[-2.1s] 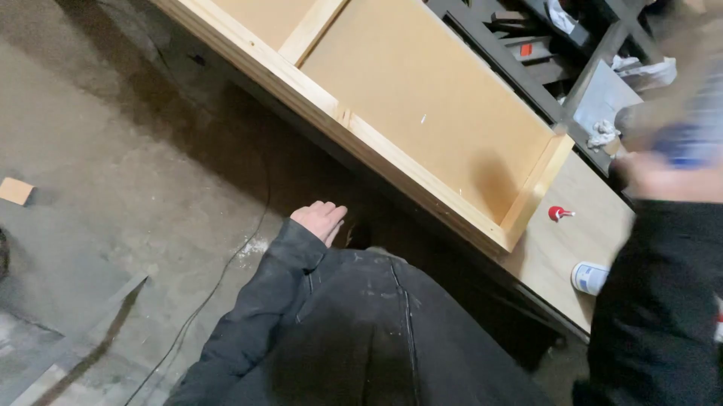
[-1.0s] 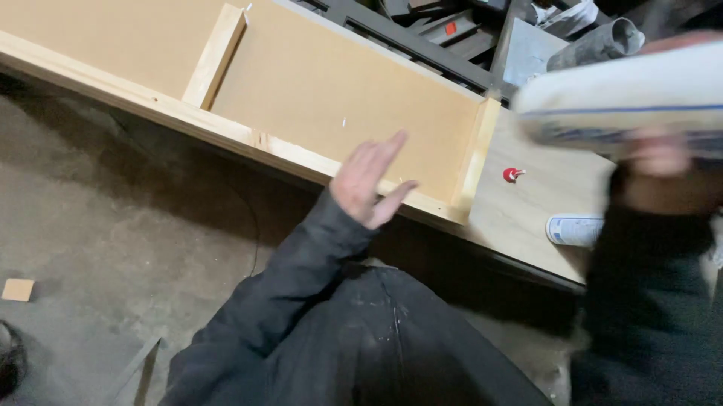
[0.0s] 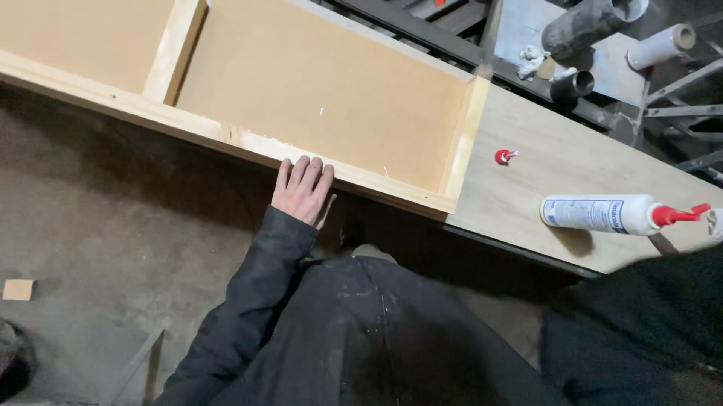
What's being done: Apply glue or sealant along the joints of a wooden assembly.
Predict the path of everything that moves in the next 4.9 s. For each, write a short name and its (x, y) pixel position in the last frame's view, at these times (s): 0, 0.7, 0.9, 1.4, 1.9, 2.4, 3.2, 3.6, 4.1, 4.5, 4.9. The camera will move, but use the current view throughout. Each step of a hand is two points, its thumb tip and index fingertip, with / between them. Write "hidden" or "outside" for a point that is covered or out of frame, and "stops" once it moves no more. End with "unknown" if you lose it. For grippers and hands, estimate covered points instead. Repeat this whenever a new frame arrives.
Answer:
uncapped white glue bottle: (582, 66) (697, 63) (606, 67) (684, 52) outside outside (705, 42) (493, 161) (531, 182) (432, 101) (457, 122)
left hand: (332, 192)/(330, 161) (332, 174)/(332, 155) (327, 174)/(331, 157) (341, 178)/(330, 162) (342, 174)/(327, 161) (341, 173)/(325, 165) (343, 175)/(329, 165) (458, 206)/(465, 145) (516, 207)/(551, 192) (442, 144)/(480, 135) (446, 150)/(483, 151)
right hand: (534, 85)/(600, 66) (646, 70)/outside (591, 78)/(671, 58) outside/(720, 21) outside outside outside (563, 151)/(509, 126) (554, 247)/(522, 234) (596, 285)/(585, 275) (590, 280)/(585, 271)

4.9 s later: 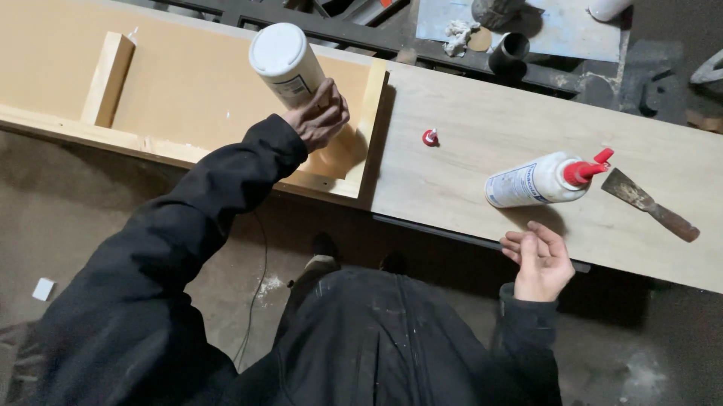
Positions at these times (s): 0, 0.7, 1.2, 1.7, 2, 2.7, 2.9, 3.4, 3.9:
uncapped white glue bottle: (298, 81) (351, 73) (366, 97) (364, 67) (361, 68) (348, 79) stops
white glue bottle with red nozzle: (539, 180) (539, 180) (539, 180) (539, 180) (539, 180) (539, 180) (539, 180) (514, 162) (386, 242)
left hand: (297, 110)/(333, 102) (357, 128)/(388, 125) (352, 146)/(383, 141) (376, 120)/(325, 21) (372, 112)/(317, 14) (321, 156)/(284, 115) (316, 333)/(344, 304) (448, 378)/(481, 378) (419, 222)/(430, 176)
right hand: (530, 234)/(531, 225) (483, 216)/(496, 199) (335, 107)/(341, 30) (326, 95)/outside (333, 92)/outside (461, 222)/(491, 217) (499, 212)/(569, 207) (486, 179)/(540, 159) (409, 253)/(442, 190)

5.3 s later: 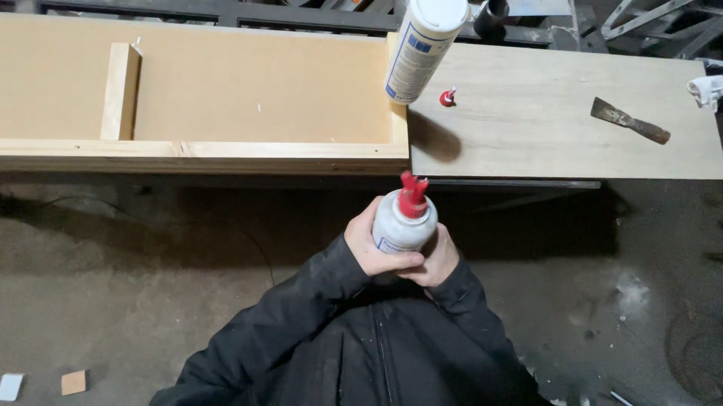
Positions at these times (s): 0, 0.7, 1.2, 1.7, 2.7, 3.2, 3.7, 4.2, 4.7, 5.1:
white glue bottle with red nozzle: (404, 226) (321, 216) (364, 215) (393, 216) (402, 192) (420, 198) (415, 188) (391, 165) (350, 139) (342, 133)
left hand: (418, 262)/(409, 190) (394, 256)/(387, 193) (402, 270)/(393, 223) (407, 269)/(398, 226) (413, 243)/(402, 197) (420, 254)/(421, 193) (419, 254)/(423, 192) (424, 248)/(422, 185) (431, 245)/(424, 194) (432, 243)/(426, 190)
right hand: (396, 271)/(400, 220) (417, 208)/(428, 221) (419, 218)/(430, 237) (422, 220)/(430, 237) (440, 206)/(444, 207) (445, 205)/(435, 170) (480, 176)/(449, 160) (488, 174)/(436, 194) (491, 165)/(451, 200) (496, 169)/(455, 205)

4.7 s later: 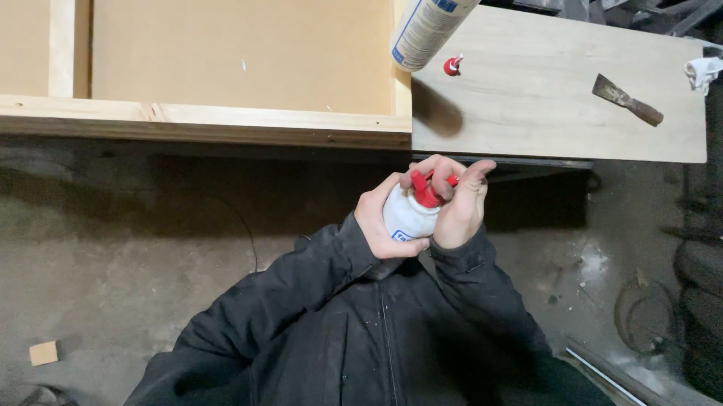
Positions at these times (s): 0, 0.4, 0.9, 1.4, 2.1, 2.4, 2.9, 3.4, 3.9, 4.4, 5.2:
white glue bottle with red nozzle: (403, 220) (407, 218) (412, 226) (409, 238) (402, 226) (408, 224) (404, 233) (401, 228) (399, 232) (406, 235) (407, 241)
left hand: (425, 243)/(419, 188) (426, 240)/(422, 183) (433, 255)/(429, 184) (431, 253)/(421, 190) (417, 240)/(420, 188) (419, 233)/(421, 184) (417, 235)/(425, 183) (435, 232)/(418, 181) (433, 230)/(423, 177) (438, 241)/(437, 183) (436, 245)/(440, 201)
right hand: (499, 166)/(449, 198) (506, 172)/(454, 203) (467, 185)/(430, 195) (445, 163)/(418, 191) (459, 157)/(419, 165) (467, 168)/(427, 162) (512, 156)/(445, 187) (495, 139)/(449, 186) (502, 144)/(457, 190) (413, 162)/(408, 185) (403, 143)/(420, 190)

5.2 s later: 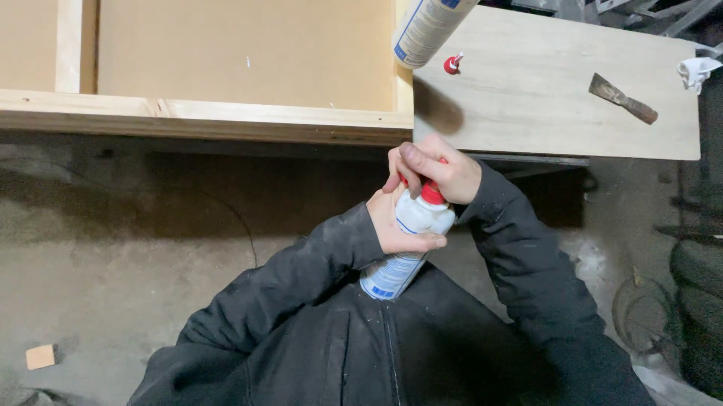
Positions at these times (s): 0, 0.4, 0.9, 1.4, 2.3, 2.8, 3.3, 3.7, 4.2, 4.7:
white glue bottle with red nozzle: (408, 239) (408, 222) (370, 187) (358, 180) (355, 191) (402, 152) (402, 216) (389, 237) (433, 240) (541, 161)
left hand: (437, 244)/(441, 200) (445, 231)/(432, 175) (423, 192)/(431, 159) (424, 186)/(420, 160) (419, 184)/(415, 165) (437, 178)/(413, 103) (402, 156)/(439, 118) (386, 198)/(364, 178) (431, 211)/(395, 204) (534, 185)/(558, 148)
right hand: (405, 141)/(422, 189) (460, 147)/(451, 134) (457, 239)/(458, 212) (426, 203)/(432, 196) (434, 194)/(440, 188) (400, 222)/(431, 149) (413, 267)/(371, 219) (412, 283)/(370, 243) (433, 281)/(410, 222) (522, 201)/(556, 162)

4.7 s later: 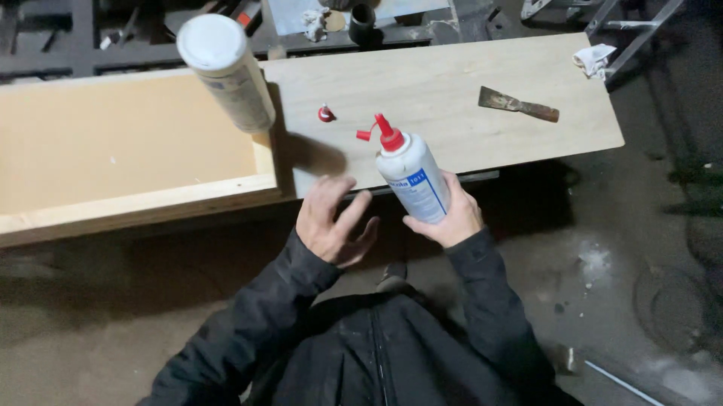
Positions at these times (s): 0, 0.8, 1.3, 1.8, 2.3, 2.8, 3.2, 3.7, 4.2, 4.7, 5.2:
white glue bottle with red nozzle: (415, 180) (443, 124) (459, 108) (463, 104) (467, 109) (467, 101) (464, 103) (477, 97) (472, 99) (467, 106) (474, 101)
rusty putty knife: (519, 105) (491, 116) (498, 138) (497, 138) (504, 139) (507, 142) (506, 141) (505, 140) (504, 144) (500, 151) (502, 141)
left hand: (369, 215)/(351, 180) (454, 137)/(439, 86) (473, 98)/(458, 72) (467, 81)/(467, 79) (472, 91)/(470, 83) (451, 75)/(456, 64) (461, 64)/(462, 60) (474, 73)/(482, 50) (465, 74)/(479, 51) (457, 83)/(469, 63) (468, 82)/(478, 76)
right hand: (405, 225)/(432, 177) (480, 136)/(486, 110) (476, 159)/(472, 158) (464, 160)/(457, 162) (474, 159)/(463, 156) (475, 162)/(467, 165) (472, 162)/(463, 164) (473, 162)/(464, 156) (471, 167)/(463, 169) stops

